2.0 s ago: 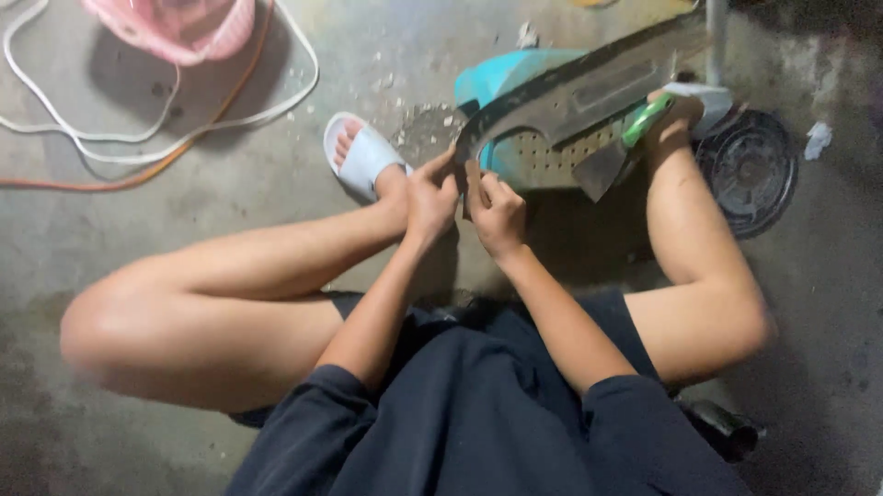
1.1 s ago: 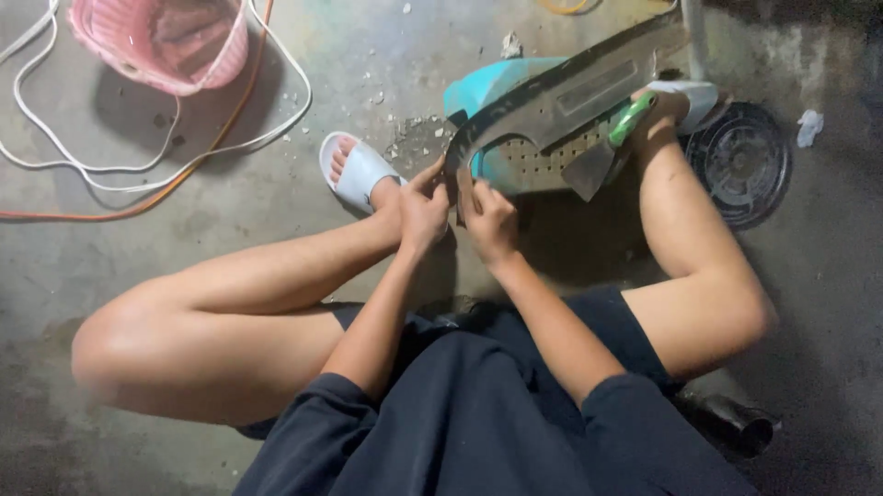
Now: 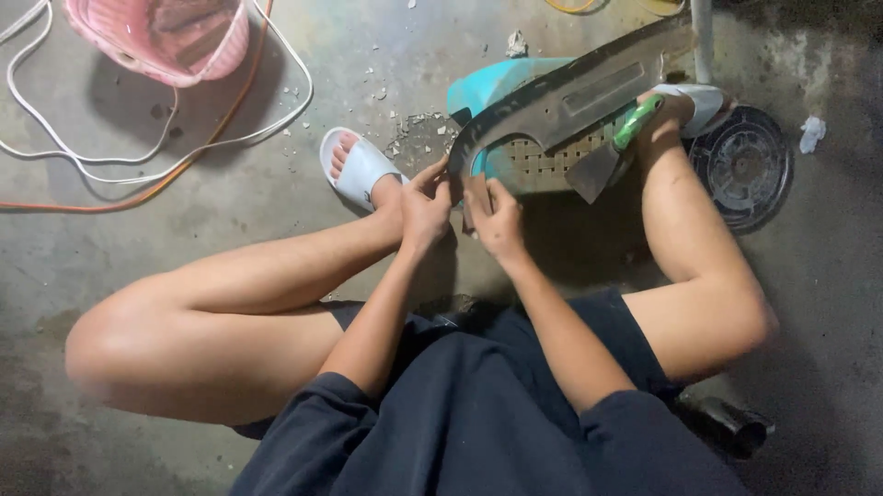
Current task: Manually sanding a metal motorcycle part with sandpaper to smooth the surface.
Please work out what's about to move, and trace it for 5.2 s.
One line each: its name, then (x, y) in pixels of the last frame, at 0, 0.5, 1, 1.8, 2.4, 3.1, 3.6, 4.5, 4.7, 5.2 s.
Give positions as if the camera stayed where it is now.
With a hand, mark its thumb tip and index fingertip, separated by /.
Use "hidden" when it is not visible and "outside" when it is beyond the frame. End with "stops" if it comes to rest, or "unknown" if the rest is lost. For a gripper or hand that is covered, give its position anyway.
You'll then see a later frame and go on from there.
brown sandpaper piece: (476, 193) (481, 190) (472, 195) (477, 197) (478, 200) (481, 200) (478, 162) (473, 184) (470, 176) (469, 194)
right hand: (460, 195)/(473, 204) (466, 184)/(480, 180) (466, 179)/(475, 191) (465, 194)/(473, 206) (472, 199)/(478, 209) (475, 199)/(479, 205) (469, 163)/(476, 182) (467, 184)/(473, 191) (469, 174)/(468, 191) (462, 192)/(470, 208)

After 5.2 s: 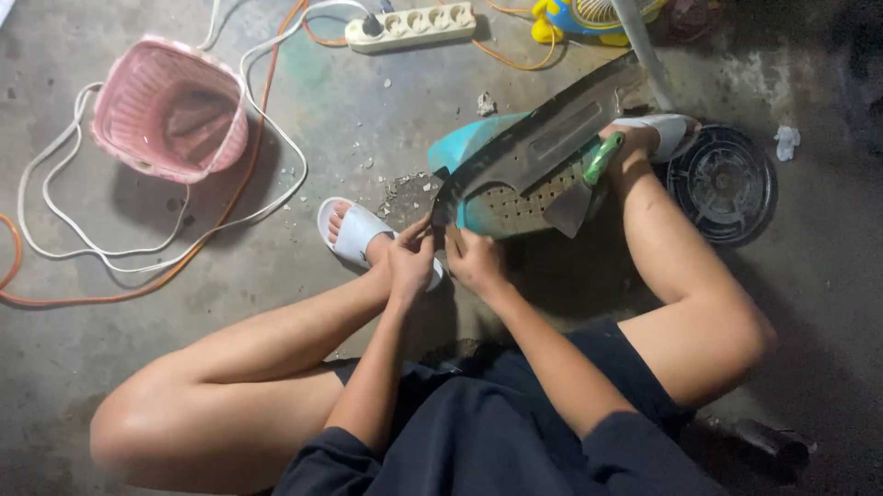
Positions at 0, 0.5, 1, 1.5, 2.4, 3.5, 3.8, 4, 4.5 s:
brown sandpaper piece: (453, 238) (453, 208) (457, 229) (456, 241) (452, 215) (450, 220) (450, 189) (450, 232) (450, 233)
right hand: (446, 238)/(457, 251) (448, 208)/(457, 229) (451, 228)/(461, 244) (450, 239)/(461, 253) (449, 208)/(458, 229) (443, 219)/(457, 236) (447, 183)/(458, 205) (446, 227)/(454, 245) (445, 228)/(458, 247)

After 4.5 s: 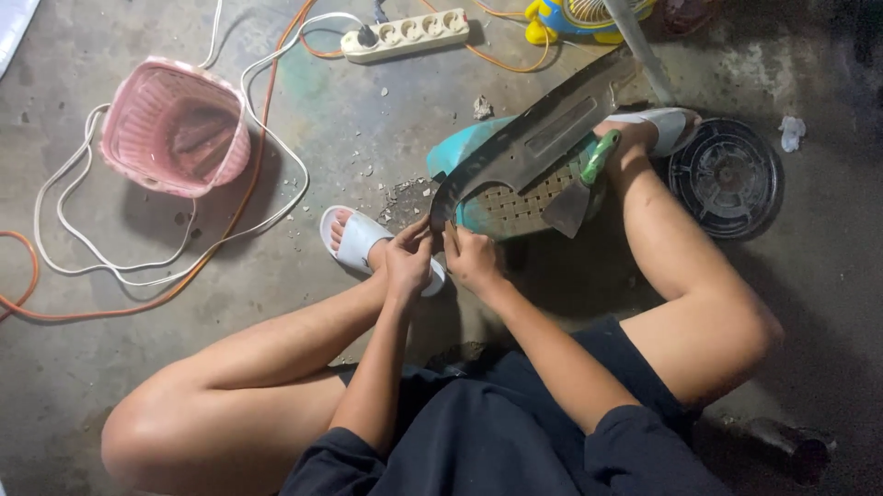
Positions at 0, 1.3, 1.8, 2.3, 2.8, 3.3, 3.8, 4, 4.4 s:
brown sandpaper piece: (450, 236) (448, 242) (447, 234) (449, 222) (454, 208) (454, 192) (451, 204) (456, 206) (469, 207)
right hand: (444, 230)/(458, 249) (443, 238)/(454, 256) (440, 231)/(458, 249) (446, 219)/(459, 238) (451, 202)/(461, 227) (450, 187)/(463, 207) (446, 197)/(456, 218) (453, 204)/(463, 223) (463, 198)/(474, 222)

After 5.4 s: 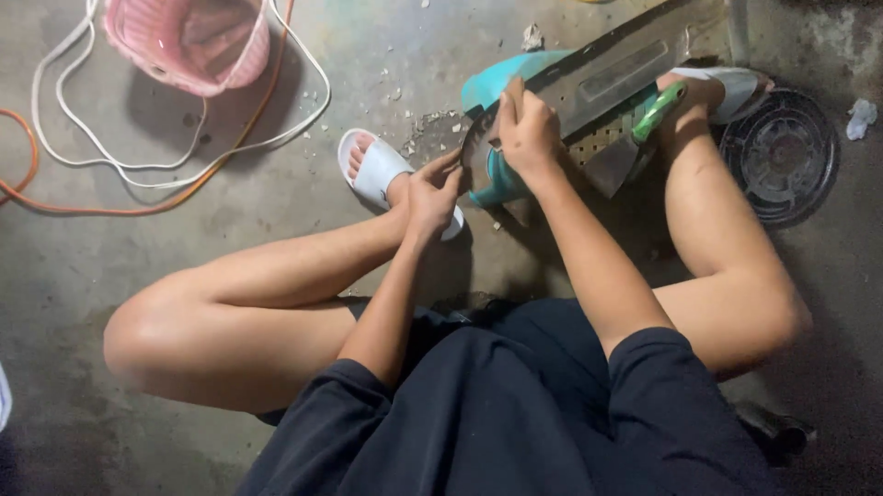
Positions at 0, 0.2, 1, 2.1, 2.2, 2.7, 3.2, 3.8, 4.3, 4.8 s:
brown sandpaper piece: (513, 96) (480, 135) (485, 138) (485, 173) (484, 175) (489, 198) (489, 190) (483, 187) (475, 173) (470, 178)
long curved dark motorcycle part: (577, 80) (575, 82) (571, 83) (570, 89) (577, 83) (590, 73) (590, 75) (590, 67) (586, 75) (581, 73)
left hand: (459, 173)/(458, 154) (465, 172)/(459, 152) (472, 193)/(464, 152) (469, 193)/(460, 150) (472, 191)/(463, 150) (460, 172)/(457, 137) (466, 176)/(463, 148) (461, 175)/(459, 146) (458, 176)/(457, 146) (455, 167)/(455, 142)
right hand: (504, 97)/(513, 116) (478, 130)/(482, 153) (480, 132)/(493, 154) (484, 174)/(490, 189) (482, 179)/(477, 180) (478, 186)/(471, 198) (478, 189)/(482, 174) (477, 175)/(478, 191) (468, 164)/(480, 177) (468, 175)/(473, 181)

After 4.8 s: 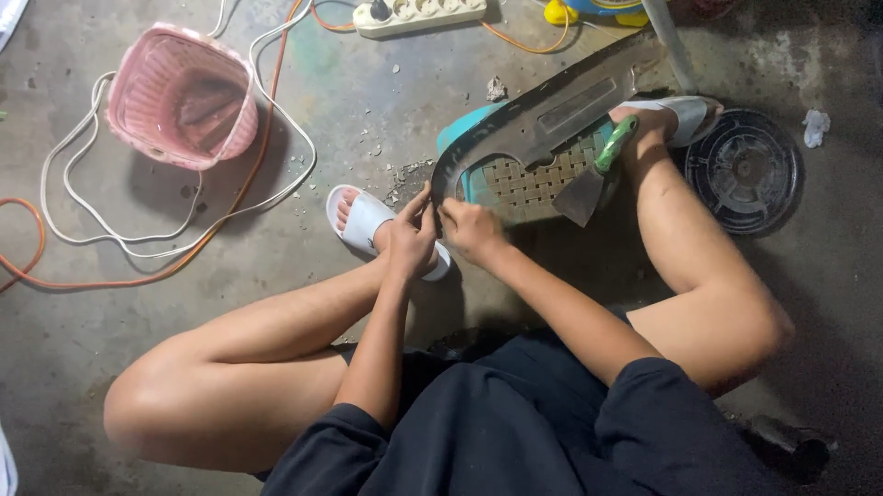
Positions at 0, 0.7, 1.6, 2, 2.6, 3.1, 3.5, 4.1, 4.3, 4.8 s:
brown sandpaper piece: (446, 216) (442, 206) (444, 210) (446, 208) (456, 201) (454, 193) (451, 205) (465, 190) (477, 211) (473, 194)
left hand: (430, 207)/(428, 184) (429, 207)/(428, 186) (429, 205)/(428, 185) (429, 206)/(427, 187) (429, 207)/(426, 188) (430, 207)/(428, 186) (422, 205)/(420, 180) (435, 211)/(435, 195) stops
right hand: (443, 213)/(449, 218) (450, 213)/(449, 212) (452, 213)/(450, 214) (454, 213)/(454, 214) (460, 204)/(462, 207) (461, 197)/(463, 202) (450, 206)/(458, 214) (455, 191)/(472, 172) (464, 210)/(476, 212) (457, 192)/(472, 198)

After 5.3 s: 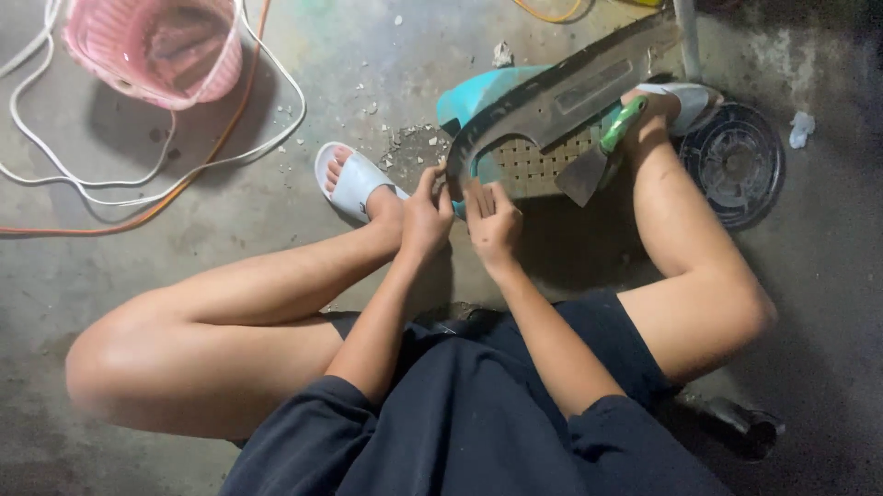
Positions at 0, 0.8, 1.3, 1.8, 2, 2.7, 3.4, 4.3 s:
brown sandpaper piece: (477, 197) (484, 172) (480, 202) (479, 173) (475, 201) (478, 192) (479, 204) (479, 200)
long curved dark motorcycle part: (553, 96) (563, 104) (567, 104) (565, 105) (564, 103) (565, 103) (572, 103) (563, 107)
right hand: (466, 196)/(479, 207) (472, 165)/(481, 172) (466, 198)/(477, 202) (471, 161)/(483, 167) (461, 197)/(472, 204) (469, 185)/(481, 197) (472, 202)/(477, 207) (472, 197)/(479, 204)

